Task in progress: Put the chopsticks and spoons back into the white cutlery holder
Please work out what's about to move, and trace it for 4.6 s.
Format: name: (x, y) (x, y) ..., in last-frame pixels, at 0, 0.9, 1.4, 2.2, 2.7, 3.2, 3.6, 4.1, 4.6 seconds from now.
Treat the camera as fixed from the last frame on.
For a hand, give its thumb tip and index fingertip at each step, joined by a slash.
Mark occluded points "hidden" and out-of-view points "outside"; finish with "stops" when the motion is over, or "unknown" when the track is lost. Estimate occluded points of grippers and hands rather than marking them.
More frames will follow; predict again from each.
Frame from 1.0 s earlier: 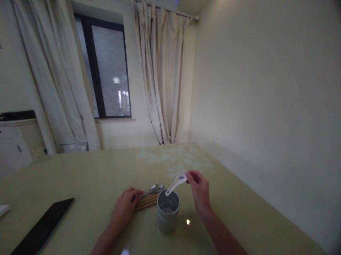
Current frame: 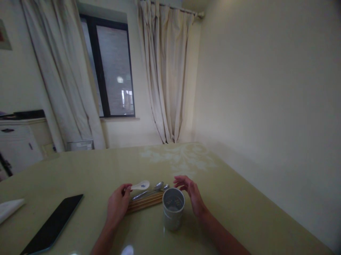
white cutlery holder: (173, 210) (181, 199) (176, 194) (174, 199) stops
white ceramic spoon: (140, 186) (147, 184) stops
wooden chopstick: hidden hidden hidden hidden (156, 185) (171, 157) (183, 160) (178, 176) (178, 173)
wooden chopstick: hidden hidden hidden hidden hidden hidden hidden (158, 190) (172, 172)
left hand: (128, 186)/(131, 187) (154, 201)/(153, 186) (155, 194)/(154, 181) (155, 197)/(156, 198) (151, 187)/(151, 191) (164, 162)/(163, 162) (163, 167)/(163, 170) (151, 198)/(153, 199) (174, 167)/(176, 168)
right hand: (192, 179)/(176, 180) (181, 194)/(181, 177) (176, 189)/(177, 175) (186, 186)/(178, 176) (192, 174)/(185, 172) (176, 151)/(175, 153) (182, 153)/(184, 155) (179, 175)/(179, 176) (175, 152)/(174, 158)

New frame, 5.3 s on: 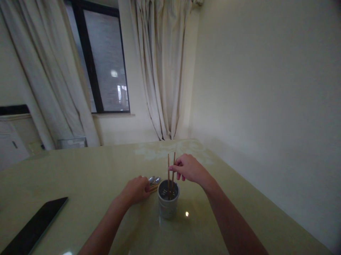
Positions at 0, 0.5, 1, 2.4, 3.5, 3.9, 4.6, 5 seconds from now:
wooden chopstick: (152, 187) (137, 183) (180, 163) (169, 174) hidden hidden hidden hidden
wooden chopstick: hidden hidden (148, 189) (183, 161) (175, 178) (171, 178) stops
wooden chopstick: hidden hidden hidden (139, 192) (141, 172) (150, 172) (179, 162) (176, 177)
left hand: (145, 192)/(147, 193) (147, 173)/(144, 177) (149, 184)/(149, 186) (144, 180)/(143, 184) (146, 169)/(143, 171) (156, 165)/(151, 167) (157, 163)/(160, 170) (143, 189)/(146, 189)
right hand: (168, 168)/(176, 177) (170, 153)/(173, 163) (185, 143)/(184, 152) (190, 141)/(190, 146) (176, 166)/(182, 174) (177, 187)/(174, 189) (184, 146)/(184, 151) (175, 168)/(178, 176)

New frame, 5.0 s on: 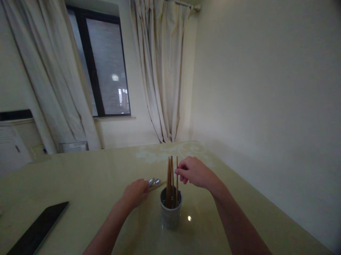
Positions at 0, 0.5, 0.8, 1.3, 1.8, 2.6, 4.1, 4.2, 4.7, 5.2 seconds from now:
metal spoon: (151, 182) (151, 182) (151, 182) (151, 182) (149, 184) (165, 161) (170, 181) stops
metal spoon: (156, 183) (156, 183) (156, 183) (156, 183) (156, 183) (156, 183) (163, 161) (165, 161) (177, 159) (178, 183)
wooden chopstick: (153, 188) (152, 189) (156, 168) (184, 161) (179, 178) hidden hidden hidden hidden hidden
left hand: (144, 193)/(147, 192) (143, 192)/(145, 192) (158, 171)/(155, 172) (147, 186)/(148, 187) (141, 191)/(144, 191) (161, 171)/(158, 173) (163, 168)/(161, 169) (163, 168)/(162, 170) (140, 158)/(142, 161) (139, 188)/(143, 189)
right hand: (175, 171)/(179, 179) (175, 172)/(182, 182) (168, 159)/(168, 162) (186, 147)/(186, 154) (177, 165)/(181, 175) (172, 153)/(172, 155) (172, 152)/(170, 153) (170, 153)/(173, 151) (190, 148)/(188, 149) (181, 170)/(182, 177)

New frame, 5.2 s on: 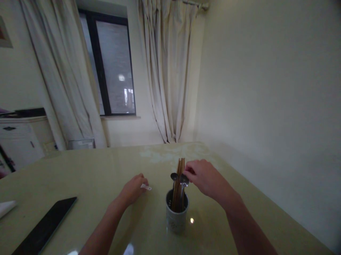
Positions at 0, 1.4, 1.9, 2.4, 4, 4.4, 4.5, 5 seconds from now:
white cutlery holder: (176, 212) (176, 212) (176, 208) (192, 184) (203, 174) stops
white ceramic spoon: (145, 186) (173, 195) (200, 166) stops
metal spoon: (183, 185) hidden (206, 161) stops
left hand: (143, 188)/(147, 188) (161, 184)/(164, 176) (180, 221)/(172, 193) (171, 214)/(172, 203) unknown
right hand: (186, 172)/(187, 179) (173, 184)/(174, 188) (174, 215)/(181, 180) (186, 182)/(193, 168) (196, 172)/(206, 162) stops

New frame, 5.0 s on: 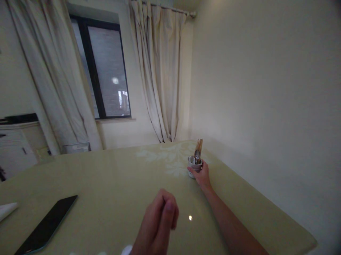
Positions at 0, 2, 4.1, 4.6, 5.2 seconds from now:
white cutlery holder: (194, 168) (158, 202) (159, 202) (163, 205) (161, 210)
metal spoon: (197, 157) (197, 157) (197, 157) (197, 157) (173, 189)
bunch of wooden chopsticks: (199, 150) (125, 158) (130, 188) (122, 191) (122, 191)
left hand: (173, 208)/(178, 213) (120, 139)/(123, 140) (131, 189)/(129, 186) (163, 208)/(163, 188) (155, 215)/(164, 193)
right hand: (188, 166)/(198, 160) (158, 217)/(157, 194) (159, 218)/(157, 193) (164, 188)/(161, 182) (166, 187)/(173, 190)

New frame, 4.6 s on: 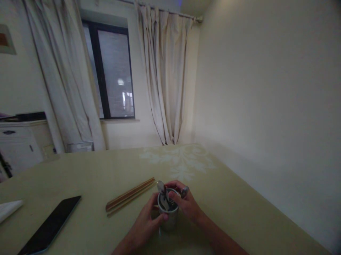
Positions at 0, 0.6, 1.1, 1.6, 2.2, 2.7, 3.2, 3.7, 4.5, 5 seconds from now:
metal spoon: (163, 192) (163, 192) (163, 192) (163, 192) (163, 192) (165, 194) (182, 182) (172, 181) (130, 184) (133, 189)
metal spoon: (182, 195) (179, 195) (182, 175) (160, 190) (131, 182) (135, 184) (139, 186) stops
left hand: (168, 214)/(168, 193) (160, 221)/(168, 198) (159, 217)/(168, 199) (151, 194)/(156, 189) (121, 187)/(124, 188) (123, 191)/(129, 190) (126, 191)/(132, 191) (135, 189)/(139, 183) (118, 189)/(123, 188) (117, 192)/(122, 188)
right hand: (169, 193)/(165, 187) (172, 192)/(178, 195) (197, 168)/(194, 171) (171, 181)/(169, 182) (171, 182)/(164, 183) (167, 192)/(167, 182) (188, 175)/(189, 168) (180, 179)/(180, 178) (169, 195)/(166, 191) (168, 196)/(168, 192)

